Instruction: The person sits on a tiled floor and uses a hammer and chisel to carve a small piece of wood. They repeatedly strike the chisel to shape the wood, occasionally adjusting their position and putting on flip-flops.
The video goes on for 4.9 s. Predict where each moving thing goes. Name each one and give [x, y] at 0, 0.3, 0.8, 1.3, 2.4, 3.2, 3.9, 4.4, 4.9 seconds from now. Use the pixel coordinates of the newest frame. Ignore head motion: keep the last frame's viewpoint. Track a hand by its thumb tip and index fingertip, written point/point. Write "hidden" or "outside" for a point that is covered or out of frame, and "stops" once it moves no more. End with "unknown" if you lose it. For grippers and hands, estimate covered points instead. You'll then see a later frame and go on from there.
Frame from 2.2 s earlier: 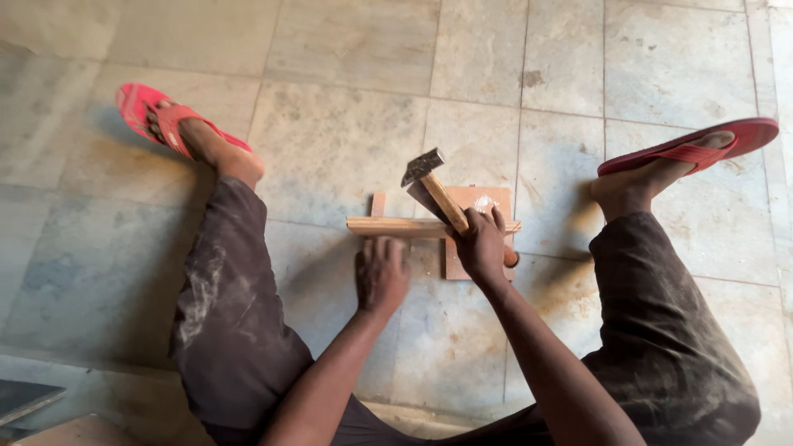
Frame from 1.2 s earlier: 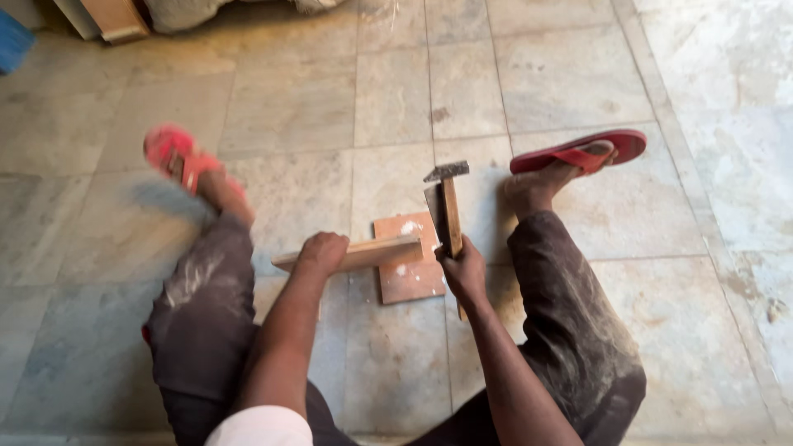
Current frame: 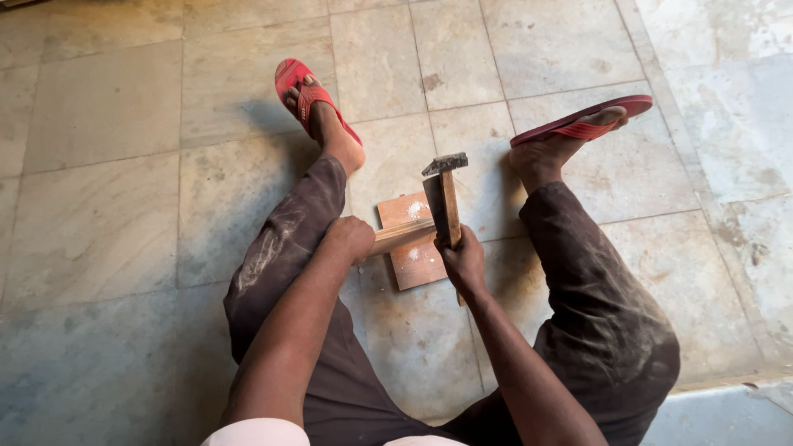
hammer with wooden handle: [451, 217] [450, 211] [475, 221] [468, 235] [481, 230] [487, 228] [476, 248] [498, 251] [493, 253]
wide chisel with wooden handle: [440, 219] [439, 214] [463, 222] [458, 235] [469, 234] [473, 234] [462, 248] [477, 253] [473, 259]
left hand: [356, 249]/[358, 244] [352, 249]/[355, 245] [362, 248]/[366, 230] [404, 258]/[406, 237] [412, 250]/[398, 225] [388, 229]/[388, 219] [429, 244]/[426, 225] [400, 231]/[399, 224] [401, 233]/[400, 229]
right hand: [437, 239]/[445, 232] [436, 233]/[442, 228] [452, 239]/[462, 231] [452, 252]/[460, 245] [459, 248]/[467, 241] [460, 248]/[470, 240] [451, 265]/[459, 259] [469, 266]/[476, 255] [468, 270]/[474, 259]

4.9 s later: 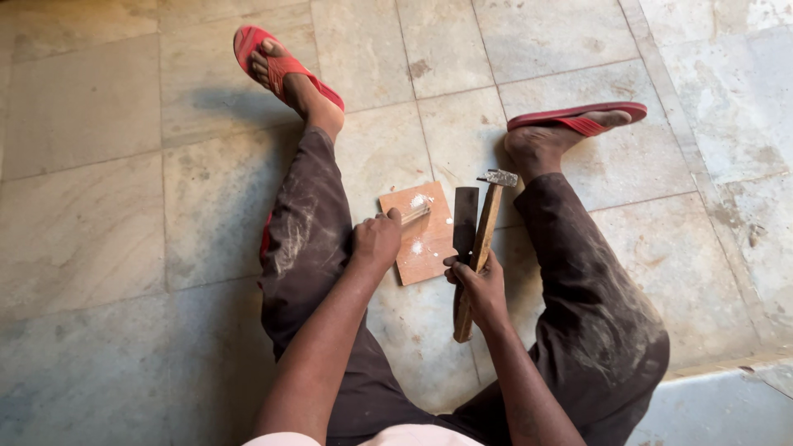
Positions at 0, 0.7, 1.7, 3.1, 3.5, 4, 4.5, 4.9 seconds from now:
hammer with wooden handle: [482, 244] [483, 252] [478, 259] [516, 241] [524, 241] [535, 244] [549, 219] [604, 193]
wide chisel with wooden handle: [462, 251] [453, 281] [421, 171] [450, 182] [449, 177] [441, 172] [434, 170] [426, 165]
left hand: [389, 226]/[389, 222] [446, 278]/[466, 255] [453, 180]/[444, 153] [478, 204]/[477, 182] [476, 198]/[468, 181] [470, 195]/[463, 177] [459, 190]/[463, 163] [454, 185]/[449, 166]
right hand: [457, 262]/[463, 251] [458, 267]/[462, 247] [462, 269]/[468, 263] [502, 264]/[501, 255] [533, 292]/[521, 281] [541, 285]/[521, 285] [528, 291]/[522, 271] [563, 281]/[537, 271]

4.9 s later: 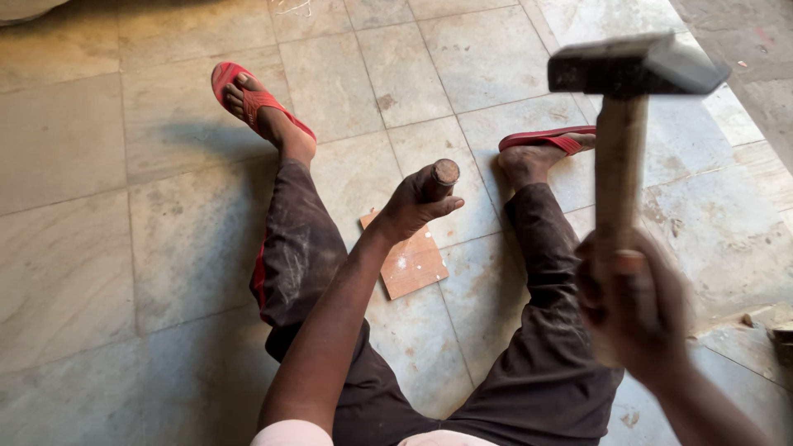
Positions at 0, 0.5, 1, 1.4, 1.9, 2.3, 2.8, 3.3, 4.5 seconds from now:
hammer with wooden handle: [618, 192] [503, 232] [506, 210] [526, 201] [550, 195] [529, 207] [487, 235] [489, 238] [485, 243]
wide chisel with wooden handle: [431, 188] [430, 190] [422, 190] [419, 191] [421, 193] [424, 197] [420, 205] stops
left hand: [459, 204]/[452, 188] [457, 205]/[446, 192] [450, 207]/[436, 198] [448, 206]/[435, 199] [448, 208]/[434, 201] [450, 211]/[437, 202] [452, 215]/[433, 209] [451, 219]/[428, 220] [445, 214]/[434, 202]
right hand: [597, 269]/[568, 266] [522, 268]/[521, 266] [532, 249]/[523, 273] [556, 257]/[548, 249] [558, 249]/[546, 254] [538, 251]/[528, 267] [509, 257]/[515, 281] [509, 261]/[511, 289] [508, 264]/[503, 292]

